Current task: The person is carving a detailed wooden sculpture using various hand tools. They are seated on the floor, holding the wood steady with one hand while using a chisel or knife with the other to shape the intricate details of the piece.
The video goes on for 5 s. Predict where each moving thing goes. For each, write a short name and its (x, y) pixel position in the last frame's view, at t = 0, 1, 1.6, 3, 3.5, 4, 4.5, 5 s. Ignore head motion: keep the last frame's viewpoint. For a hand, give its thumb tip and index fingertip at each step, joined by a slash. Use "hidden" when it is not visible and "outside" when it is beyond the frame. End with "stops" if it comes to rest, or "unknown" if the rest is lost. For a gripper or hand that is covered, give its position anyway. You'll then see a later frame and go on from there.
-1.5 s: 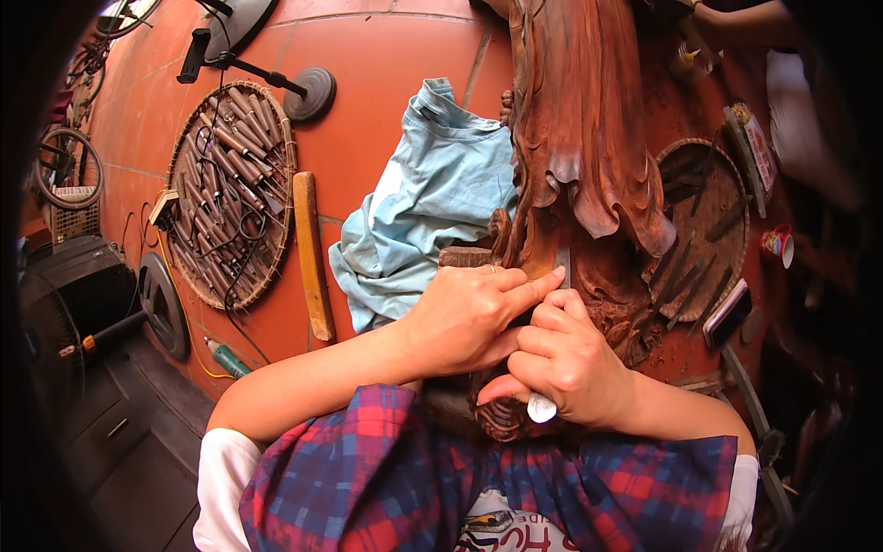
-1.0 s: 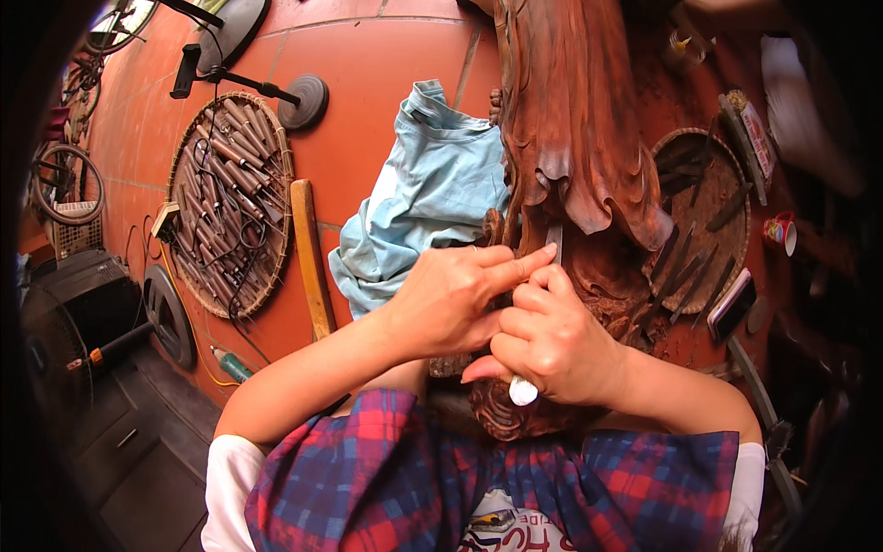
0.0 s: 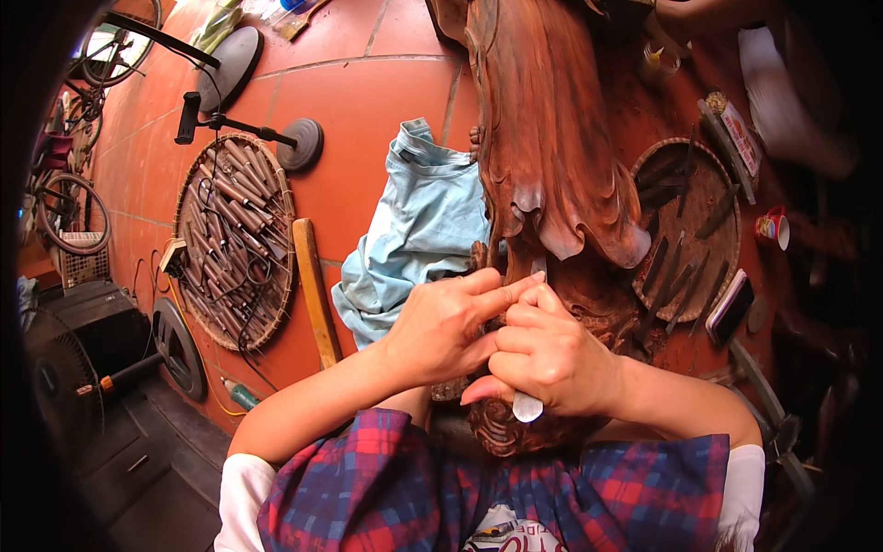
flat steel scraper blade: (534, 338) (528, 354) (522, 355) (537, 348) (520, 354) (535, 356) (590, 346) (588, 333)
left hand: (504, 338)/(536, 272) (501, 353)/(539, 293) (499, 354)/(537, 290) (511, 341)/(538, 286) (496, 348)/(530, 294) (509, 356)/(530, 302) (538, 382)/(553, 305) (541, 377)/(552, 290)
right hand: (474, 407)/(508, 378) (467, 414)/(503, 390) (460, 409)/(494, 387) (473, 415)/(514, 390) (454, 402)/(482, 381) (471, 404)/(491, 380) (567, 343)/(580, 331) (565, 309)/(584, 314)

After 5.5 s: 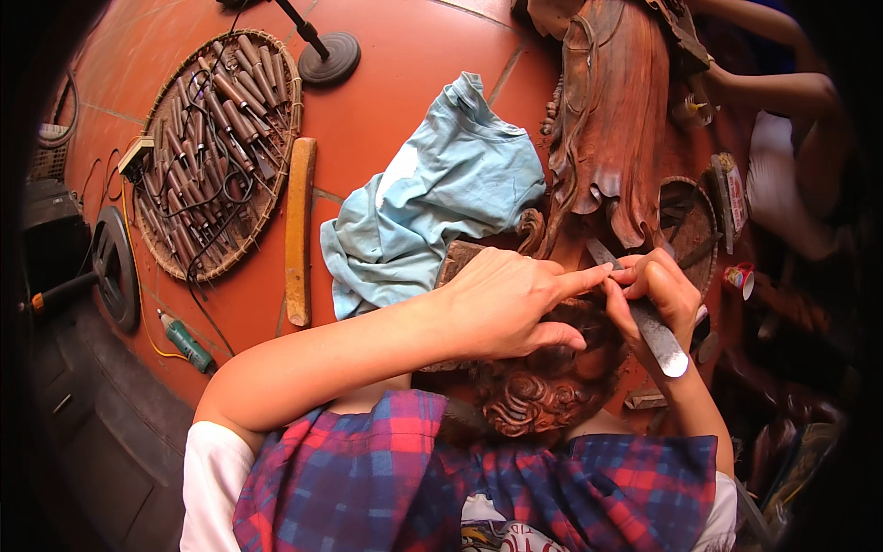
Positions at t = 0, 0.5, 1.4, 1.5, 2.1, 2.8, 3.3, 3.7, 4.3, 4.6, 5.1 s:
flat steel scraper blade: (639, 309) (635, 330) (644, 303) (634, 318) (665, 276) (630, 335) (606, 324) (689, 356) (683, 348) (638, 362) (630, 351)
left hand: (574, 345)/(609, 264) (564, 362)/(586, 293) (565, 335)/(599, 267) (561, 352)/(593, 287) (567, 246)/(611, 220) (538, 323)/(612, 292) (532, 324)/(589, 294) (380, 280)/(379, 276) (368, 324)/(368, 333) (374, 330)/(373, 339) (369, 331)/(368, 341)
right hand: (611, 282)/(634, 293) (603, 303)/(625, 312) (613, 272)/(635, 284) (605, 289)/(627, 302) (614, 279)/(625, 257) (616, 324)/(614, 310) (604, 325)/(599, 307) (649, 369)/(660, 341) (675, 348)/(656, 330) (633, 361)/(611, 355) (620, 351)/(609, 343)

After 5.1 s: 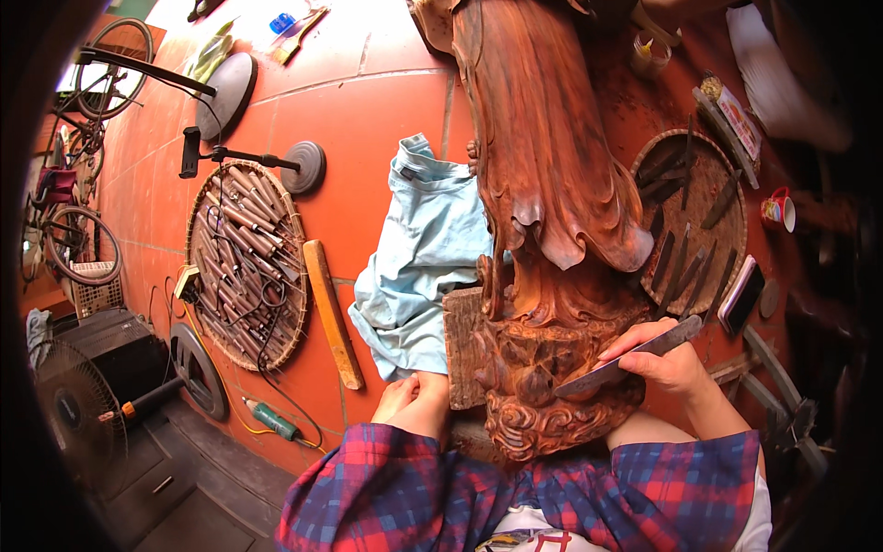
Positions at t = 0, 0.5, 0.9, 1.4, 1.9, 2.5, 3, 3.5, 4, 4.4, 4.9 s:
flat steel scraper blade: (631, 359) (656, 278) (607, 293) (613, 274) (605, 277) (607, 268) (599, 284) (616, 287) (618, 283) (653, 290) (583, 400)
left hand: (420, 381)/(422, 388) (418, 378)/(421, 387) (417, 377)/(421, 385) (415, 375)/(421, 383) (416, 370)/(420, 379) (414, 370)/(420, 378) (415, 370)/(420, 379) (415, 369)/(421, 376) (414, 369)/(419, 377) (412, 371)/(416, 379) (470, 375)/(470, 309)
right hand: (618, 361)/(605, 356) (638, 304)/(631, 285) (596, 311)/(590, 293) (592, 289)/(592, 277) (593, 288)/(591, 278) (594, 278)/(591, 274) (589, 289)/(586, 286) (601, 294)/(594, 289) (592, 299)/(591, 287) (608, 309)/(609, 289) (542, 416)/(562, 390)

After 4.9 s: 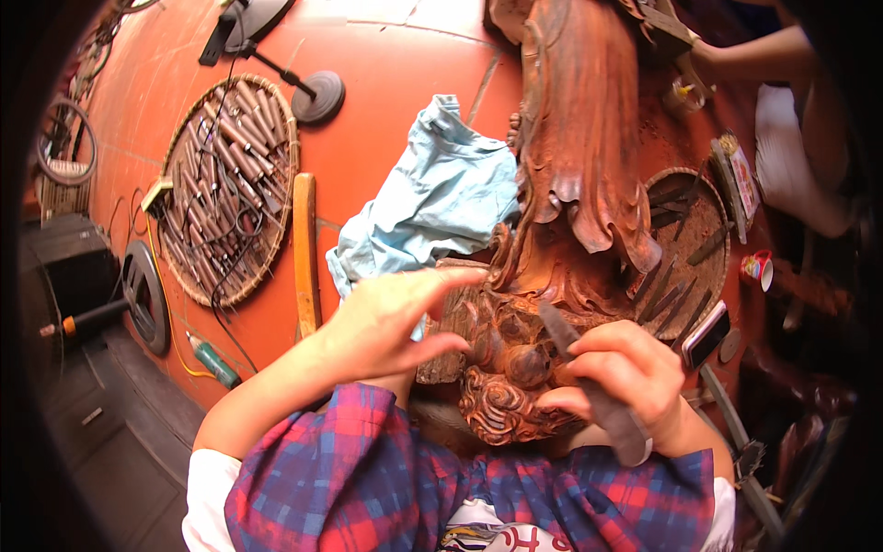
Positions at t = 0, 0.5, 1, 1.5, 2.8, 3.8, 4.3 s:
flat steel scraper blade: (593, 384) (481, 367) (500, 326) (500, 342) (481, 327) (475, 342) (692, 349)
left hand: (462, 346)/(481, 275) (517, 336)/(516, 320) (520, 317)/(522, 280) (512, 318)/(507, 294) (468, 298)/(483, 271) (478, 306)/(476, 272) (562, 348)/(558, 318)
right hand: (546, 397)/(576, 370) (431, 451)/(441, 415) (447, 391)/(462, 368) (461, 406)/(475, 380) (432, 417)/(459, 378) (448, 430)/(469, 382) (636, 413)/(641, 371)

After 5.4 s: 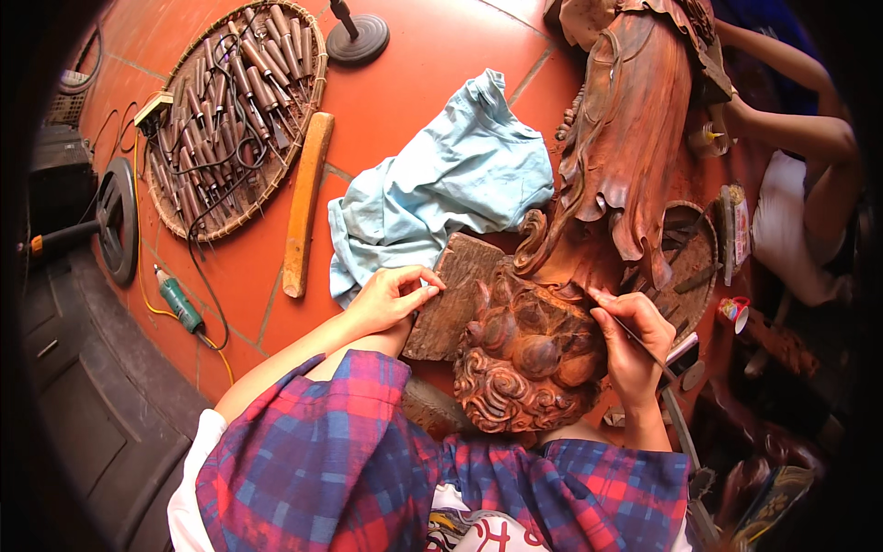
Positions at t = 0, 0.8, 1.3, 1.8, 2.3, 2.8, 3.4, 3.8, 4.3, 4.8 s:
flat steel scraper blade: (625, 330) (623, 331) (615, 338) (626, 333) (625, 330) (632, 326) (628, 325) (630, 328) (628, 336) (647, 320)
right hand: (595, 309)/(603, 305) (590, 306)/(599, 302) (597, 297)/(595, 290) (602, 297)/(595, 300) (604, 289)/(603, 289) (603, 294)/(601, 298) (600, 291)/(595, 301) (603, 290)/(601, 291) (596, 300)/(590, 304) (608, 309)/(627, 298)

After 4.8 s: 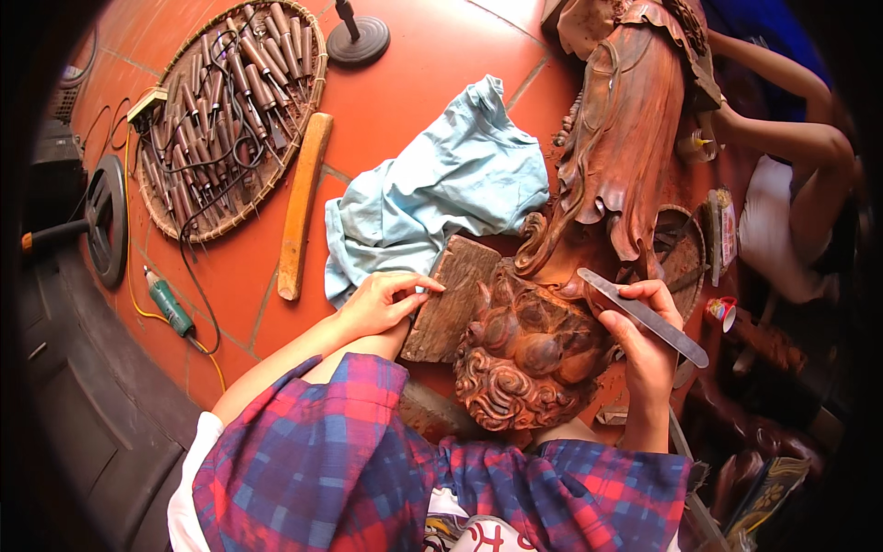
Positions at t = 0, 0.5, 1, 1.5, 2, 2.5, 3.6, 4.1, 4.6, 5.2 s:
flat steel scraper blade: (643, 316) (688, 338) (698, 355) (698, 330) (736, 294) (724, 298) (589, 243) (560, 237) (557, 227) (558, 228)
left hand: (424, 299)/(439, 289) (380, 293)/(385, 291) (358, 317)/(353, 324) (356, 315)/(353, 327) (359, 313)/(356, 330) (360, 322)/(356, 335) (585, 266)/(572, 247) (589, 266)/(571, 192) (577, 248)/(559, 187) (582, 252)/(559, 221)
right hand: (606, 306)/(624, 296) (674, 321)/(675, 323) (675, 339)/(669, 332) (675, 334)/(670, 334) (753, 323)/(737, 281) (741, 298)/(702, 302) (577, 146)/(547, 151) (555, 154)/(537, 168) (555, 146)/(540, 163) (557, 145)/(551, 181)

